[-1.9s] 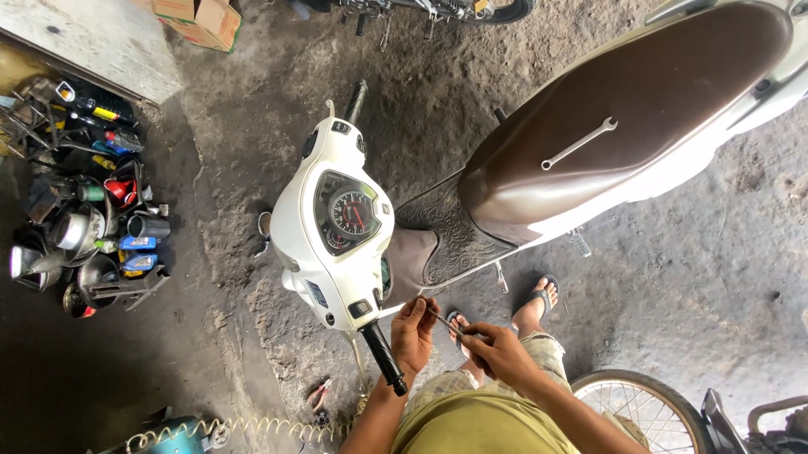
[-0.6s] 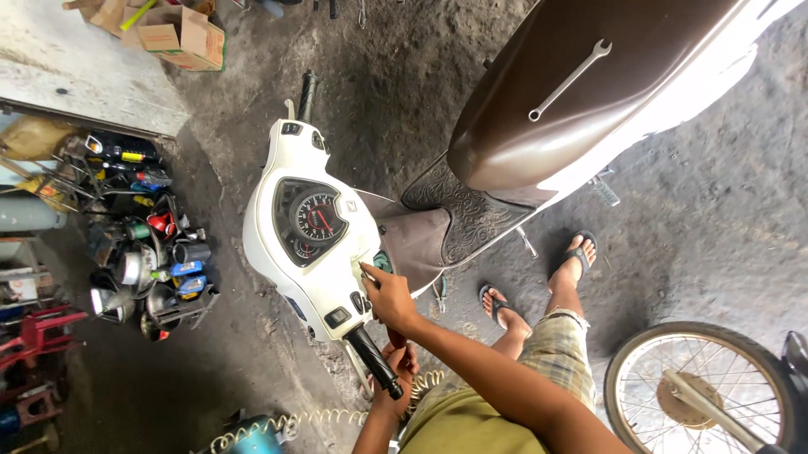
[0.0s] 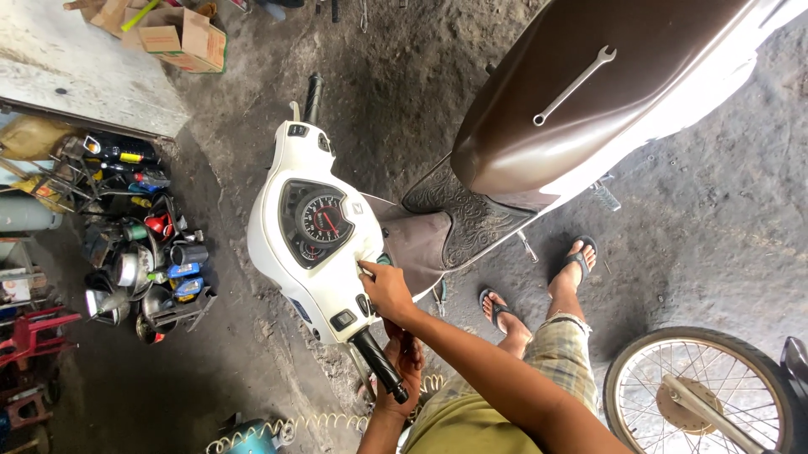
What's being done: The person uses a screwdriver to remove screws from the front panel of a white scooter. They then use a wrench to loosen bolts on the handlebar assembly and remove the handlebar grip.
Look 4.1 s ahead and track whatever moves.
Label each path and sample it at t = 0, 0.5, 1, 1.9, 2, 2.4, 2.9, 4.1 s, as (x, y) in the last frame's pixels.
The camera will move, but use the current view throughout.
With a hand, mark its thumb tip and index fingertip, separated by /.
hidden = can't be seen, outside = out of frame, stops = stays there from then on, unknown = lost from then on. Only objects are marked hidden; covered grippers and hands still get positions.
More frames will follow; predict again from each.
left hand: (395, 340)/(407, 336) (394, 336)/(400, 330) (387, 337)/(398, 324) (382, 334)/(392, 317) (383, 335)/(389, 317) (386, 337)/(390, 320) (383, 335)/(388, 319) (379, 335)/(378, 323)

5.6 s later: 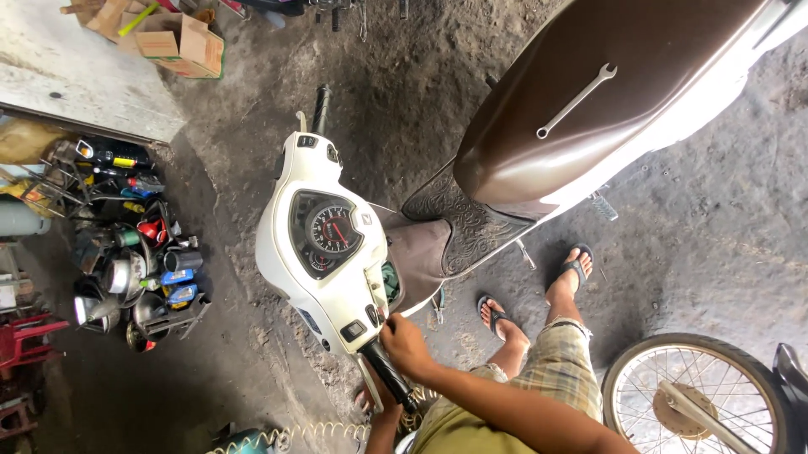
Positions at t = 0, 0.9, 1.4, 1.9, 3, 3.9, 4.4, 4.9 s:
red-handled screwdriver: (383, 315) (390, 319) (393, 320) (398, 319) (503, 273) (552, 240) (535, 282) (519, 238)
white scooter handlebar assembly: (321, 241) (324, 241) (324, 244) (328, 244) (347, 259) stops
left hand: (368, 391)/(367, 384) (293, 240)/(261, 229) (285, 239)/(259, 231) (286, 241)/(261, 231) (385, 308)/(385, 287) (485, 265)/(480, 254) (468, 304)/(471, 293) (475, 279)/(475, 273)
right hand: (381, 326)/(385, 328) (383, 316)/(376, 318) (379, 321)/(373, 320) (393, 315)/(380, 321) (509, 276)/(505, 296) (567, 228)/(554, 229) (560, 275)/(532, 266) (528, 239)/(509, 227)

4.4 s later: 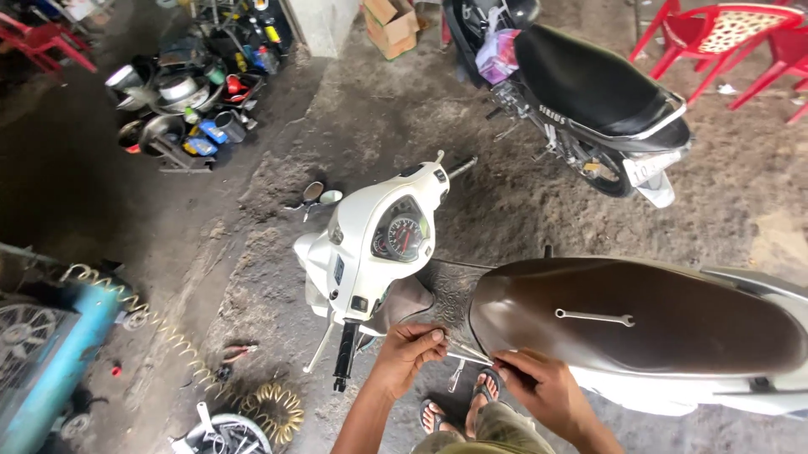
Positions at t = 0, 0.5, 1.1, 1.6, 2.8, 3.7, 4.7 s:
red-handled screwdriver: (489, 363) (502, 334) (508, 269) (489, 230) (455, 216) (456, 207) (452, 201)
white scooter handlebar assembly: (386, 237) (386, 237) (386, 237) (406, 234) (413, 233) (411, 234) (400, 222)
left hand: (438, 333)/(444, 330) (450, 326)/(452, 324) (499, 266)/(497, 258) (412, 205)/(395, 178) (432, 190)/(397, 179) (426, 195)/(396, 180) (466, 223)/(458, 219)
right hand: (506, 374)/(497, 354) (506, 340)/(502, 322) (518, 260)/(513, 264) (497, 216)/(495, 217) (457, 208)/(455, 207) (451, 201)/(452, 189) (456, 191)/(456, 193)

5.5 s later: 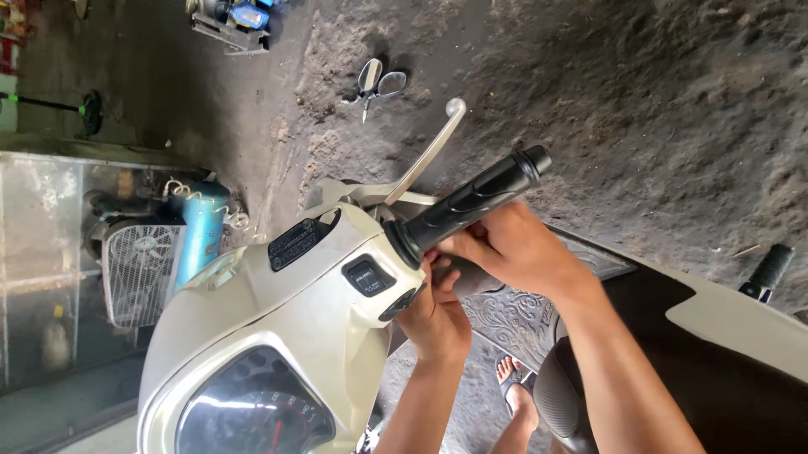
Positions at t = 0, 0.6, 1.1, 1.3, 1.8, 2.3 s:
red-handled screwdriver: (432, 256) (439, 252) (444, 251) (444, 248) (442, 251) (445, 245)
left hand: (424, 263)/(417, 246) (424, 268)/(419, 247) (429, 269)/(420, 249) (427, 269)/(415, 251) (416, 279)/(401, 260) (400, 283)/(396, 261)
right hand: (448, 236)/(448, 228) (452, 237)/(447, 234) (461, 242)/(453, 230) (465, 241)/(452, 228) (454, 236)/(448, 216) (453, 230)/(446, 225)

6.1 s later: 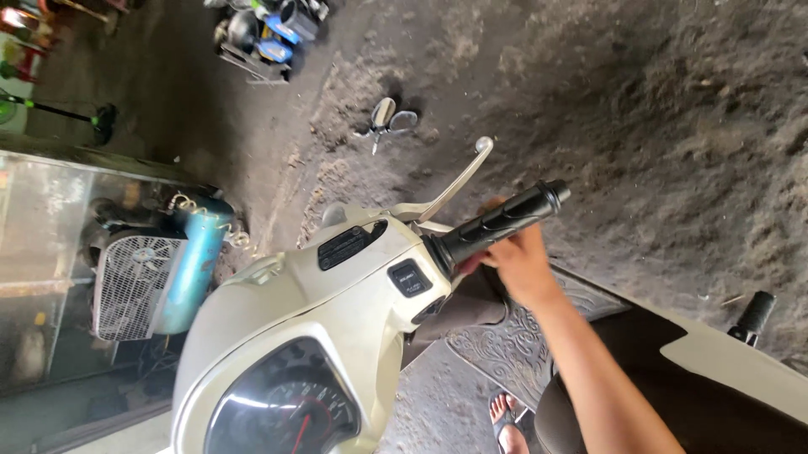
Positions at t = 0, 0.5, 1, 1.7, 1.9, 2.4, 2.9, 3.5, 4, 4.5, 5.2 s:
red-handled screwdriver: (465, 267) outside outside outside outside outside outside outside outside outside outside
white scooter handlebar assembly: (288, 372) (288, 372) (288, 372) (285, 375) (278, 381) (273, 373) (258, 384) (267, 377) (261, 382) (271, 379) (304, 351)
right hand: (473, 237)/(477, 217) outside (446, 326)/(456, 266) (416, 308)/(412, 228) (412, 324)/(371, 230) (414, 315)/(372, 230) (424, 303)/(389, 212) (435, 291)/(411, 196) (424, 293)/(395, 197) (400, 266)/(372, 173) (343, 272)/(332, 206)

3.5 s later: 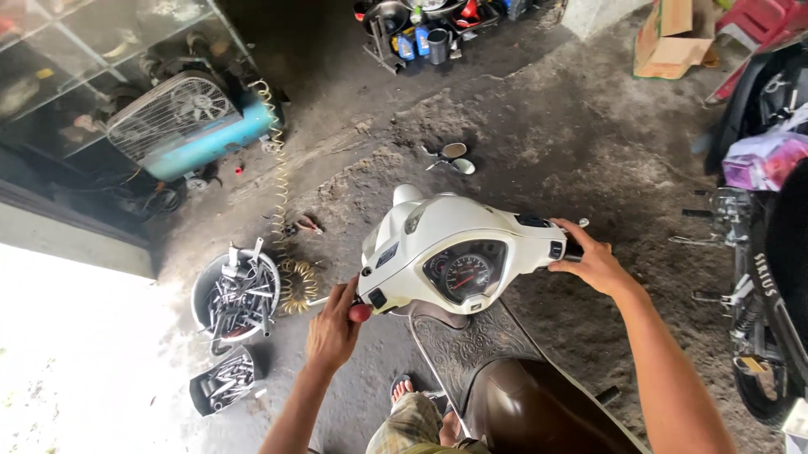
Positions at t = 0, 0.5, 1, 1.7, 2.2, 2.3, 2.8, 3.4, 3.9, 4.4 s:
red-handled screwdriver: (359, 313) (359, 318) (369, 339) (338, 335) (345, 233) (344, 234) (340, 226) (354, 228) (406, 362) (495, 374)
white scooter handlebar assembly: (460, 255) (459, 255) (456, 257) (445, 259) (416, 271) (415, 272) (415, 269) (429, 267) (404, 244) (404, 244)
left hand: (362, 312)/(354, 273) (363, 317)/(353, 278) (375, 335)/(360, 299) (349, 330)/(352, 325) (359, 231)/(359, 245) (360, 232)/(360, 245) (358, 228)/(359, 240) (368, 230)/(366, 245) (399, 358)/(407, 340) (399, 363)/(413, 332)
right hand: (548, 269)/(556, 221) (548, 266)/(552, 216) (543, 247)/(551, 199) (528, 231)/(542, 201) (452, 364)/(450, 359) (445, 377)/(443, 374) (430, 366)/(429, 364) (427, 351)/(425, 349) (431, 363)/(425, 354) (497, 341)/(489, 350)

